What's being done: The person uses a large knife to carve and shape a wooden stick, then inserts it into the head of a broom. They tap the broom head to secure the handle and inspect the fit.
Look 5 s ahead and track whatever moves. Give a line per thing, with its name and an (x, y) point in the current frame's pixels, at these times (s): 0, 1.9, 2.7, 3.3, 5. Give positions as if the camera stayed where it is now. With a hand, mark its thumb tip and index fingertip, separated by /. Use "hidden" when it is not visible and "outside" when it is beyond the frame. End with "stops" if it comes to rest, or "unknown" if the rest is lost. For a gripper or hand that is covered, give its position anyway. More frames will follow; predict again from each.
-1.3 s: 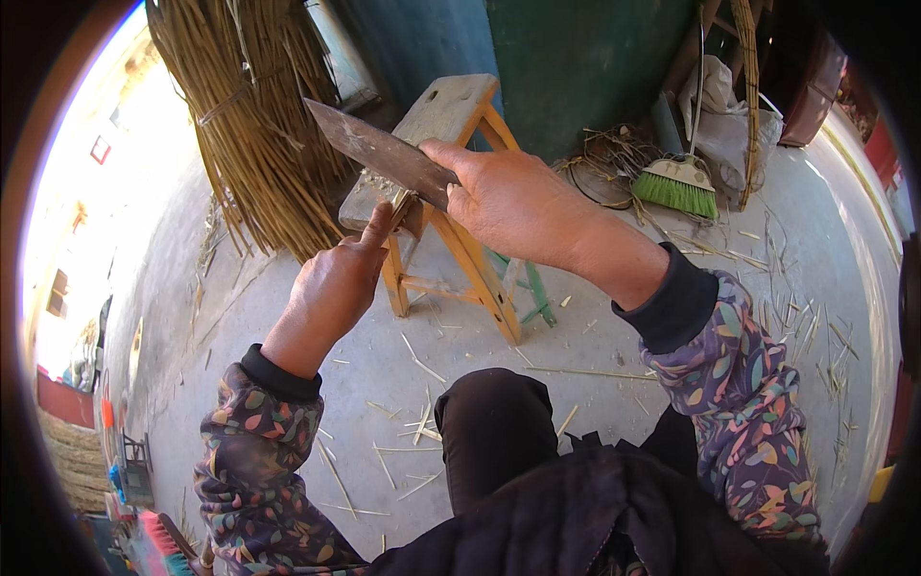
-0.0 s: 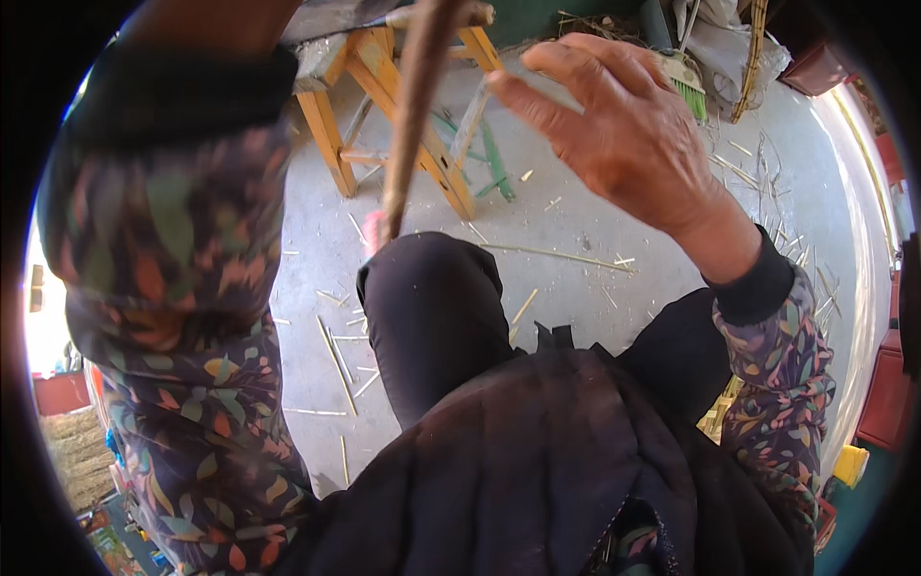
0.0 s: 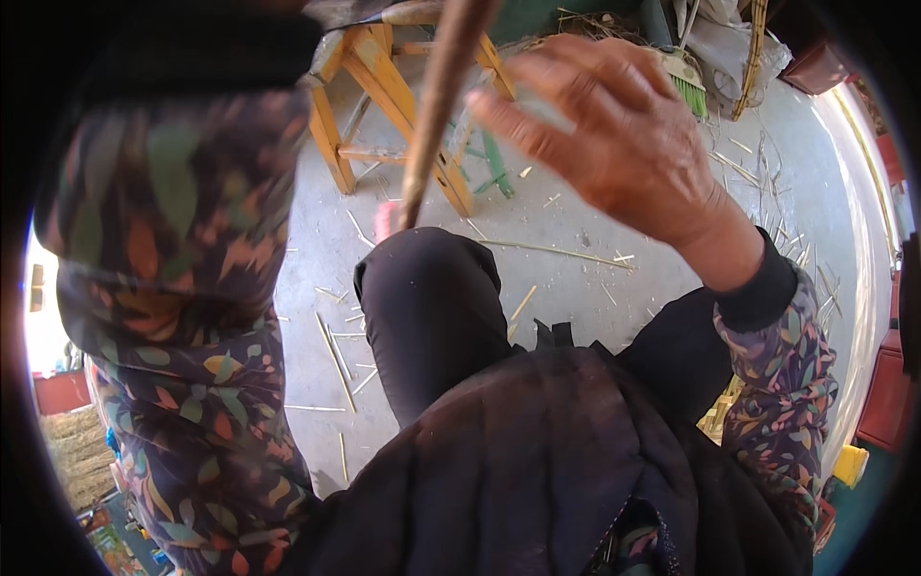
pink and teal broom with wooden handle: (443, 79) (687, 190) (620, 226) (598, 254) outside
left hand: outside (360, 302)/(371, 294) (376, 374)/(372, 367) (395, 426)/(375, 420) (348, 246)/(377, 241)
right hand: (541, 128)/(493, 101) (800, 234)/(810, 227) (667, 441)/(657, 439) (568, 507)/(596, 511) (791, 565)/(801, 562)

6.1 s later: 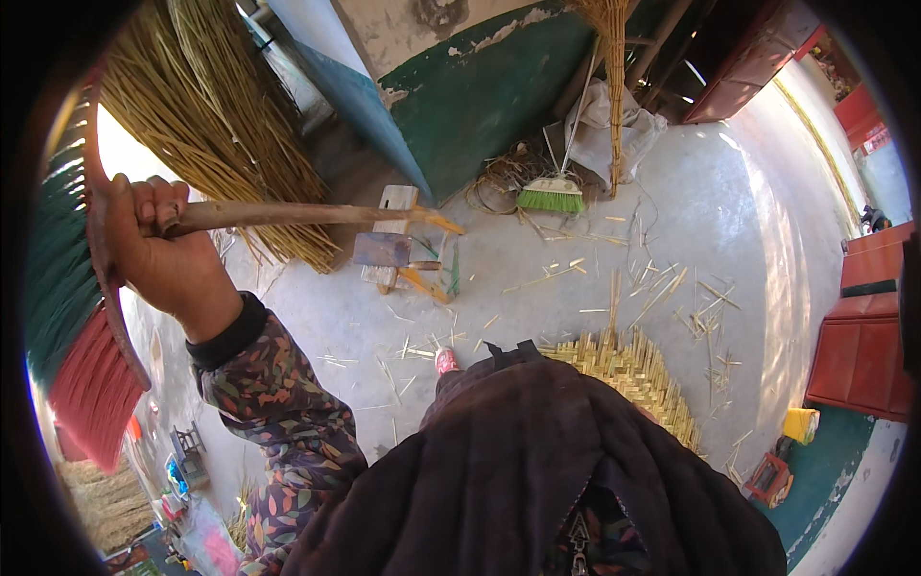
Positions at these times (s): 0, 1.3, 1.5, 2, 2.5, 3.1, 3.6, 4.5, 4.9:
pink and teal broom with wooden handle: (194, 217) (270, 119) (312, 119) (333, 47) (347, 45) (361, 34) (366, 43) (316, 46) (307, 68)
left hand: (124, 181)/(127, 196) (332, 125)/(324, 128) (358, 164)/(345, 162) (372, 101)/(354, 91) (373, 87)/(357, 91) (393, 93)/(380, 93) (402, 96)/(387, 97) (365, 95)/(354, 101) (346, 111)/(337, 112)
right hand: (618, 417)/(623, 407) (286, 132)/(290, 84) (272, 126)/(286, 84) (284, 58)/(300, 21) (393, 34)/(377, 3) (357, 81)/(369, 9) (352, 81)/(370, 60) (299, 74)/(310, 55) (278, 92)/(288, 72)

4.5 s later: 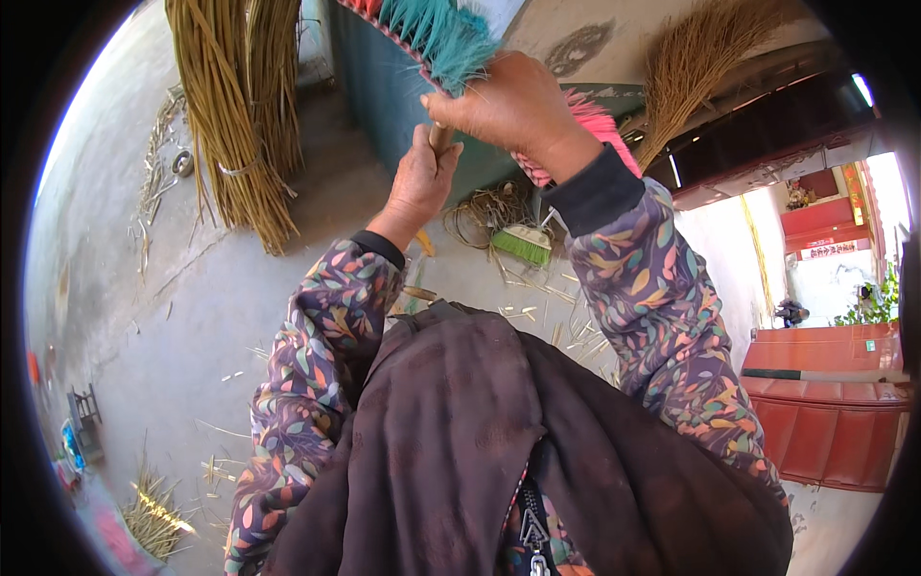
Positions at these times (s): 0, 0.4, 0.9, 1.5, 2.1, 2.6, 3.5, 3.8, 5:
pink and teal broom with wooden handle: (449, 65) (422, 83) (399, 87) (423, 193) (473, 100) (545, 170) (504, 85) (451, 81) (423, 126)
left hand: (459, 145)/(439, 140) (426, 148)/(413, 141) (422, 154)/(404, 126) (333, 218)/(291, 183) (389, 218)/(355, 175) (454, 226)/(429, 215) (475, 150)/(451, 150) (445, 142)/(427, 142) (414, 166)/(399, 162)
right hand: (440, 107)/(451, 82) (400, 111)/(416, 87) (390, 111)/(407, 94) (412, 191)/(416, 172) (486, 92)/(497, 105) (576, 145)/(568, 168) (543, 47)/(532, 38) (464, 52)/(440, 23) (417, 109)/(409, 93)

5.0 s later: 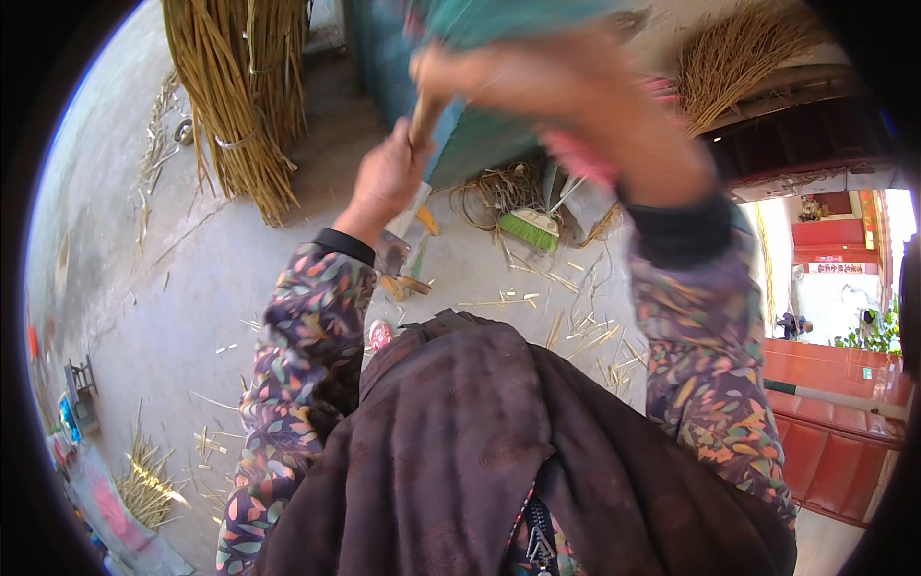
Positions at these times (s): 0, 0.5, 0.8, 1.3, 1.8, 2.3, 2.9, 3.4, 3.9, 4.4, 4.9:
pink and teal broom with wooden handle: (435, 98) (458, 43) (400, 86) outside (443, 104) outside (522, 78) (544, 144) (516, 187) (434, 211) (292, 169)
left hand: (423, 142)/(406, 137) (434, 126)/(414, 122) (413, 188)/(405, 174) (365, 255)/(345, 236) (356, 277)/(344, 271) (362, 294)/(359, 298) (358, 268)/(356, 268) (336, 250)/(322, 224) (342, 315)/(325, 314) (352, 372)/(336, 373) (329, 366)/(322, 375)
right hand: (427, 74)/(418, 55) (476, 53)/(471, 47) (393, 151)/(402, 115) outside (457, 85)/(463, 77) (555, 17)/(540, 24) (531, 59)/(541, 72) (602, 98)/(591, 101) (559, 131)/(542, 150) (523, 214)/(526, 193) (449, 357)/(437, 329)

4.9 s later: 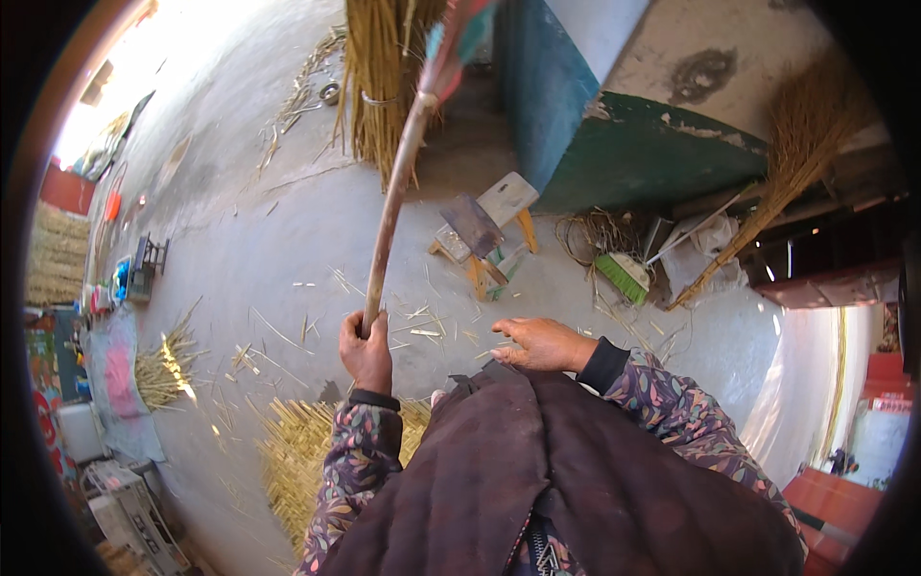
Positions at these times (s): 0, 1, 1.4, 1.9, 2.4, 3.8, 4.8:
pink and teal broom with wooden handle: (414, 130) (342, 402) (418, 361) (482, 370) (517, 371) (603, 378) (639, 397)
left hand: (378, 313)/(368, 319) (376, 434)/(383, 442) (373, 501)/(376, 507) (341, 456)/(342, 463) (332, 462)/(332, 468) (368, 425)/(360, 427) (390, 413)/(381, 414)
right hand: (493, 354)/(494, 326) (454, 433)/(438, 418) (468, 396)/(464, 389) (526, 435)/(528, 423) (548, 433)/(549, 426) (596, 446)/(596, 437) (628, 455)/(628, 451)

